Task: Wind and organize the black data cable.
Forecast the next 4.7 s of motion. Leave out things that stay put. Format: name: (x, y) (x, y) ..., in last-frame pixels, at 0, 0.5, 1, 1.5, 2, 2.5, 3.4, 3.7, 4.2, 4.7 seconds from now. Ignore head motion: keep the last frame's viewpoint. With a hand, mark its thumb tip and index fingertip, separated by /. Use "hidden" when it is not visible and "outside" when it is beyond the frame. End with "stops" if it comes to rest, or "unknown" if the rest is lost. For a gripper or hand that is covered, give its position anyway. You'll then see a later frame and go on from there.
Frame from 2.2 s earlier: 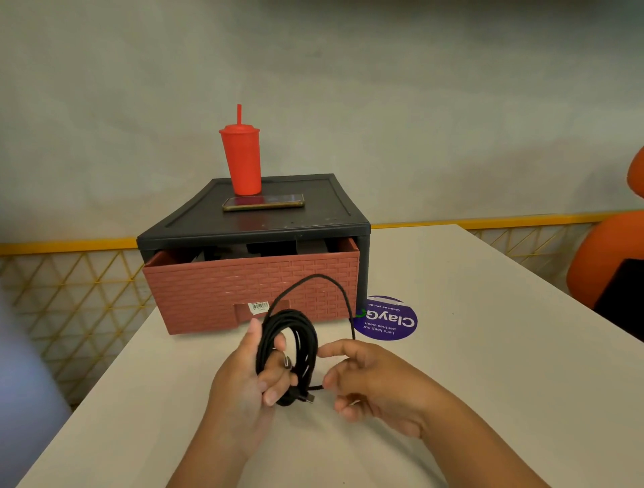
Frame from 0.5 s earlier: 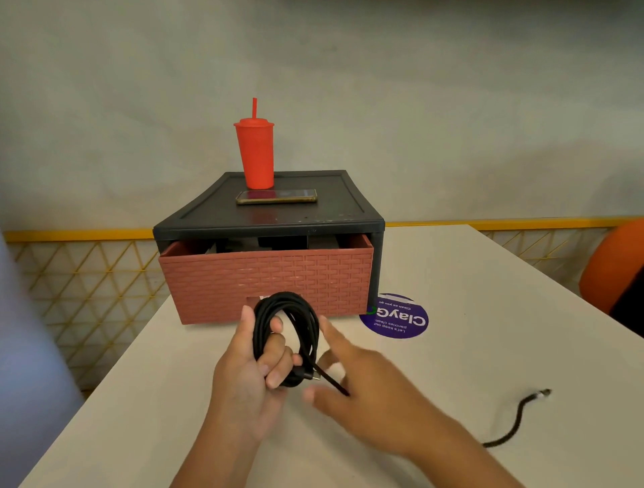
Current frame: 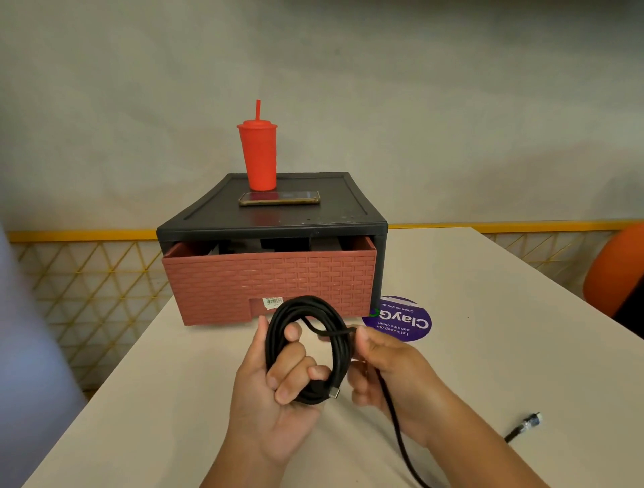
black data cable: (309, 348) (305, 344) (253, 325) (304, 344) (339, 361) (327, 356) (285, 339) (252, 328) (177, 324) (169, 319)
left hand: (265, 315)/(294, 338) (259, 317)/(289, 336) (225, 307)/(273, 309) (257, 314)/(290, 333) (296, 318)/(331, 352) (287, 317)/(326, 354) (248, 308)/(287, 336) (206, 303)/(251, 321) (107, 315)/(170, 305) (150, 302)/(166, 297)
right hand: (344, 329)/(321, 348) (352, 340)/(368, 370) (464, 311)/(462, 333) (396, 313)/(357, 341) (324, 370)/(304, 375) (347, 377)/(316, 338) (371, 373)/(357, 369) (471, 365)/(461, 371) (447, 405)/(439, 411) (431, 435)/(422, 431)

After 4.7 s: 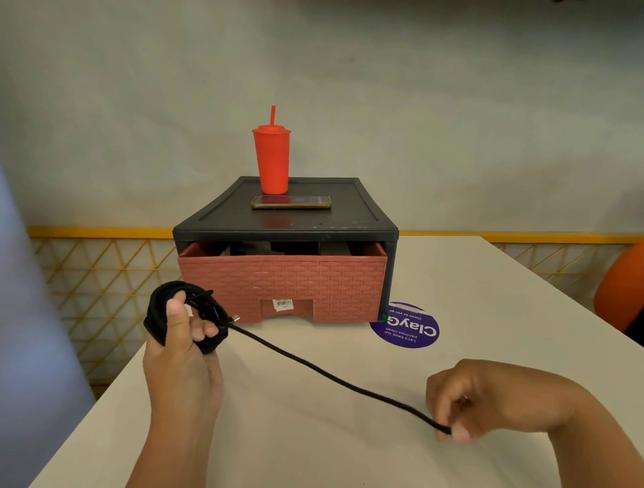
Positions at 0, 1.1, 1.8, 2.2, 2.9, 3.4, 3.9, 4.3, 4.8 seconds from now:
black data cable: (188, 316) (328, 343) (348, 362) (352, 368) (297, 334) (373, 399) (382, 423) (378, 421) (352, 387)
left hand: (169, 299)/(184, 295) (354, 376)/(335, 314) (313, 326)/(349, 343) (333, 333)/(361, 359) (290, 312)/(308, 306) (376, 369)/(387, 400) (363, 347)/(403, 415) (362, 360)/(396, 407) (357, 383)/(350, 379)
right hand: (440, 441)/(431, 437) (343, 374)/(330, 352) (340, 370)/(351, 314) (337, 358)/(344, 358) (392, 331)/(393, 329) (499, 278)/(495, 279) (506, 279)/(505, 284) (498, 279)/(496, 284) (420, 323)/(420, 312)

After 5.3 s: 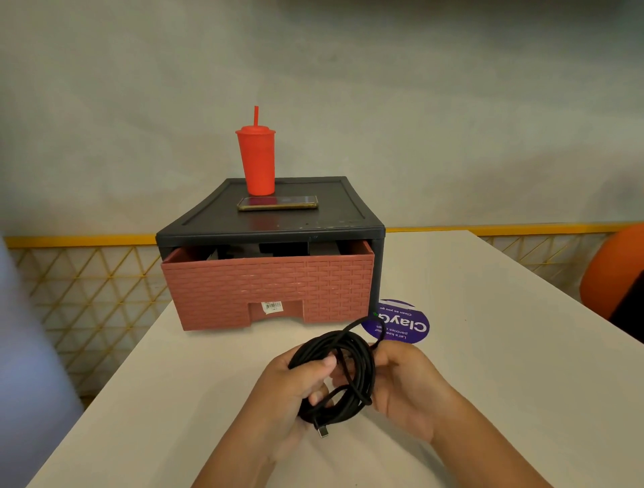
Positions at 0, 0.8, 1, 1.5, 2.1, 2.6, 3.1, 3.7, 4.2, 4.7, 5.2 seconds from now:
black data cable: (335, 376) (333, 370) (328, 372) (263, 351) (309, 364) (316, 360) (331, 362) (445, 377) stops
left hand: (334, 360)/(333, 374) (331, 360)/(331, 364) (324, 355)/(322, 361) (261, 343)/(257, 344) (314, 358)/(320, 356) (315, 336)/(314, 338) (329, 334)/(335, 338) (455, 399)/(456, 385) (441, 376)/(421, 330) (436, 372)/(414, 329) (354, 333)/(345, 314)
right hand: (360, 367)/(326, 361) (326, 386)/(322, 351) (328, 378)/(337, 371) (416, 333)/(404, 339) (313, 392)/(298, 374) (365, 320)/(364, 331) (376, 338)/(379, 342) (466, 356)/(463, 364) (463, 346)/(467, 355) (493, 325)/(473, 341) (486, 326)/(468, 341)

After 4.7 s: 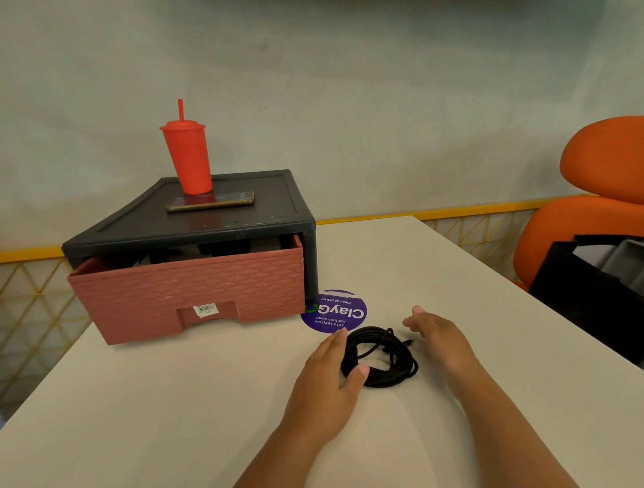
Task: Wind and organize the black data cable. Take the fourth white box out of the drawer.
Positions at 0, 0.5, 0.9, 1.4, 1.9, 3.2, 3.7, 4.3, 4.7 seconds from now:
white cardboard box: hidden hidden hidden hidden (161, 268) (149, 341) (124, 322) (231, 371) outside
red-brown plastic drawer: (196, 293) (196, 293) (196, 293) (195, 291) (196, 298) (143, 377) stops
left hand: (363, 356)/(344, 317) (285, 328)/(278, 310) (187, 317)/(207, 318) (170, 309)/(199, 302) (174, 306)/(193, 305) (56, 350)/(6, 322) (58, 357)/outside outside/(53, 365) outside/(186, 448)
right hand: (416, 305)/(400, 322) (409, 306)/(396, 323) (384, 299)/(377, 290) (297, 235)/(304, 211) (293, 215)/(291, 218) (155, 310)/(182, 292) (148, 287)/(149, 276) (347, 361)/(335, 315) outside/(360, 476)

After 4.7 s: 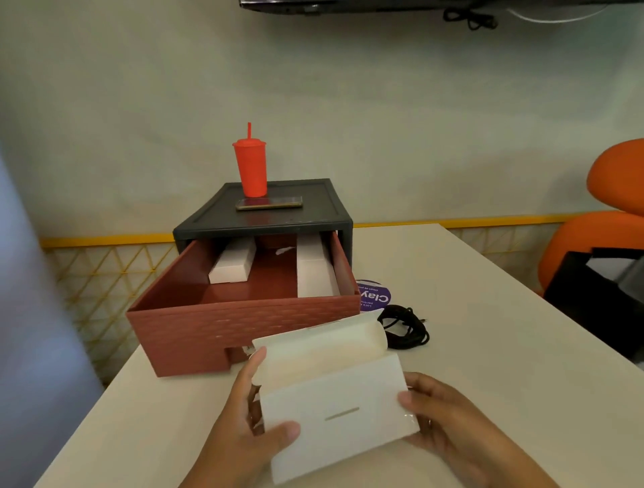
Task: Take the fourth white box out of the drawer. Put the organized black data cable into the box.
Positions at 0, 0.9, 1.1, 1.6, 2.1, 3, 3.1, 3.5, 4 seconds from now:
black data cable: (402, 327) (405, 328) (405, 329) (405, 331) (405, 329) (430, 288) (430, 268) (337, 352) (336, 373)
white cardboard box: (337, 405) (335, 390) (336, 389) (335, 388) (335, 388) (337, 389) (339, 391) (346, 405) (347, 409)
left hand: (310, 455)/(275, 350) (302, 413)/(277, 337) (301, 415)/(279, 339) (303, 415)/(277, 338) (307, 418)/(278, 337) (303, 409)/(273, 330) (304, 410)/(275, 331) (305, 424)/(286, 333) (309, 424)/(283, 334)
right hand: (390, 408)/(380, 389) (415, 314)/(407, 319) (420, 318)/(408, 324) (410, 324)/(411, 324) (411, 327)/(419, 328) (442, 287)/(440, 292) (439, 268)/(436, 267) (367, 352)/(348, 331) (353, 356)/(332, 346)

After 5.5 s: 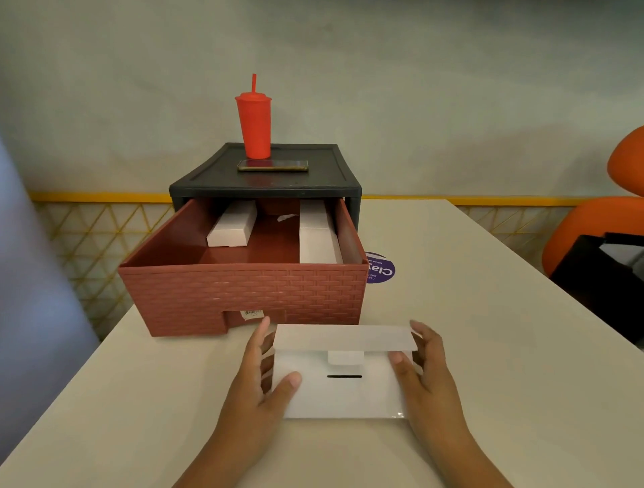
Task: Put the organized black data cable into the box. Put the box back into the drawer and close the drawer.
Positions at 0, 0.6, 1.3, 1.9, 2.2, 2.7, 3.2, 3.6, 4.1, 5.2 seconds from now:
white cardboard box: (343, 372) (344, 376) (342, 394) (466, 375) (453, 325) (434, 323) (465, 263) (407, 198) (256, 214) (220, 264)
left hand: (303, 373)/(275, 318) (325, 404)/(294, 326) (327, 433)/(297, 348) (452, 370)/(396, 299) (470, 311)/(411, 282) (481, 344)/(429, 277) (450, 256)/(466, 220) (368, 168)/(360, 157) (230, 165)/(223, 165) (191, 257)/(162, 208)
right hand: (389, 346)/(401, 321) (362, 367)/(389, 324) (379, 376)/(381, 354) (468, 373)/(499, 352) (453, 379)/(485, 322) (428, 294)/(428, 275) (483, 202)/(459, 215) (445, 158)/(432, 166) (283, 214)/(285, 215) (231, 259)/(241, 272)

